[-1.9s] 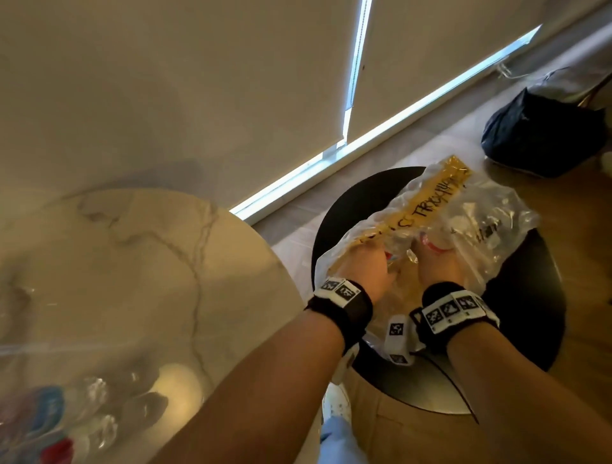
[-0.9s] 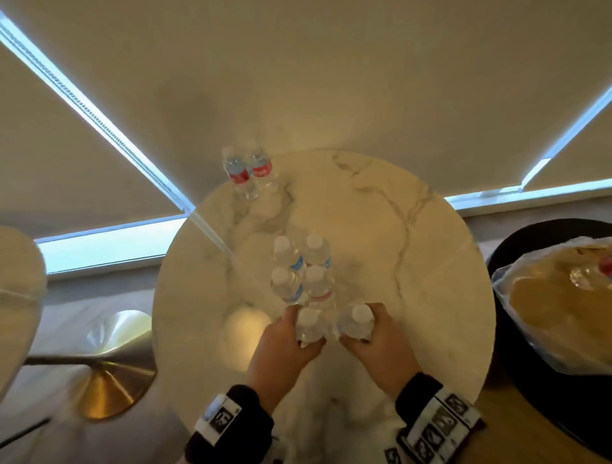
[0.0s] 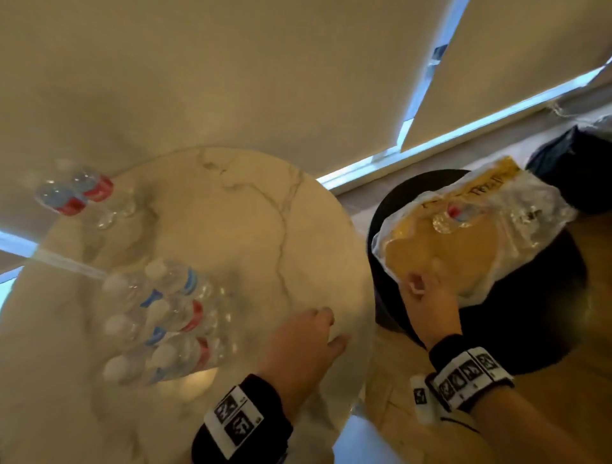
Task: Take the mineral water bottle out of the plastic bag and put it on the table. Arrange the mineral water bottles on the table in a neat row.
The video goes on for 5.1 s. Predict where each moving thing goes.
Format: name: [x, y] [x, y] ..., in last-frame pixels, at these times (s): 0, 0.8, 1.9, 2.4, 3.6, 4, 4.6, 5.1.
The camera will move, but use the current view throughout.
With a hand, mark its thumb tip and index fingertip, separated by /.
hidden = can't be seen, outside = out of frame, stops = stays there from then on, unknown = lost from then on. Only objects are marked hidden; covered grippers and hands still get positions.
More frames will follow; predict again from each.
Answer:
small water bottle with white cap: [134, 288] [134, 288] [134, 288] [134, 288] [121, 178] [112, 179] [107, 186] [48, 187]
small water bottle with white cap: [177, 279] [177, 279] [177, 279] [177, 279] [142, 168] [135, 164] [129, 172] [88, 174]
small water bottle with white cap: [453, 217] [455, 231] [187, 383] [210, 384] stops
small water bottle with white cap: hidden [481, 217] [212, 352] [238, 354] stops
left hand: [351, 335]/[334, 327] [464, 236]/[464, 226] [205, 392]/[176, 361] [78, 416]/[80, 397] [110, 154]/[95, 153] [104, 153]/[85, 157] [107, 165]/[89, 162] [92, 251]/[99, 255]
right hand: [401, 285]/[408, 283] [473, 224]/[475, 222] [202, 383]/[198, 341] [222, 310]/[218, 292] [114, 147]/[135, 140] [114, 146]/[120, 138] [129, 159]/[112, 153] [114, 283]/[117, 265]

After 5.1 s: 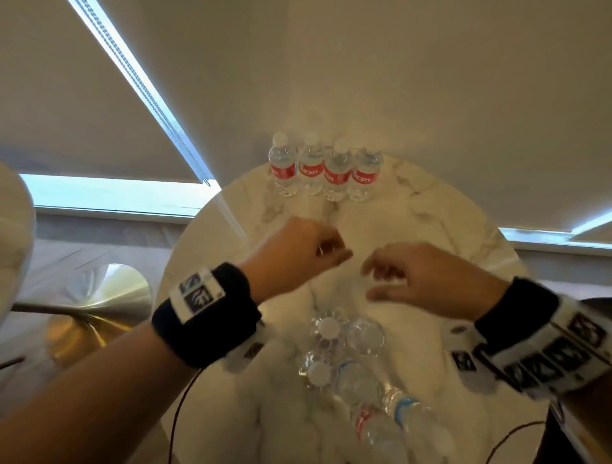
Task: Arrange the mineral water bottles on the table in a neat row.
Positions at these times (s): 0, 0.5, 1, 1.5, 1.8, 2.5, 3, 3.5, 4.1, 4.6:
small water bottle with white cap: [328, 332] [303, 274] [281, 189] [282, 195] [282, 186] stops
small water bottle with white cap: [365, 337] [345, 277] [309, 191] [308, 190] [312, 186] stops
small water bottle with white cap: [318, 370] [318, 370] [318, 370] [318, 370] [318, 370] [342, 244] [338, 199] [342, 194] stops
small water bottle with white cap: [357, 383] [357, 383] [357, 383] [357, 383] [357, 383] [373, 253] [366, 193] [371, 194] stops
small water bottle with white cap: [379, 432] [379, 432] [379, 432] [379, 432] [379, 432] [379, 432] [379, 432] [379, 432] [396, 426] [390, 365]
small water bottle with white cap: [419, 423] [419, 423] [419, 423] [419, 423] [419, 423] [419, 423] [419, 423] [419, 423] [437, 408] [439, 293]
left hand: [351, 253]/[342, 254] [313, 268]/[314, 252] [287, 171]/[282, 164] [296, 180]/[278, 162] [309, 276]/[300, 256] [355, 243]/[354, 225] [347, 182]/[340, 174] [364, 244]/[363, 213] [409, 459]/[412, 427] [417, 355]/[419, 333]
right hand: [366, 300]/[363, 277] [350, 276]/[345, 257] [312, 175]/[309, 163] [309, 196]/[313, 163] [337, 340]/[338, 317] [376, 244]/[376, 227] [371, 181]/[369, 168] [390, 256]/[392, 244] [434, 443]/[427, 417] [457, 295]/[455, 277]

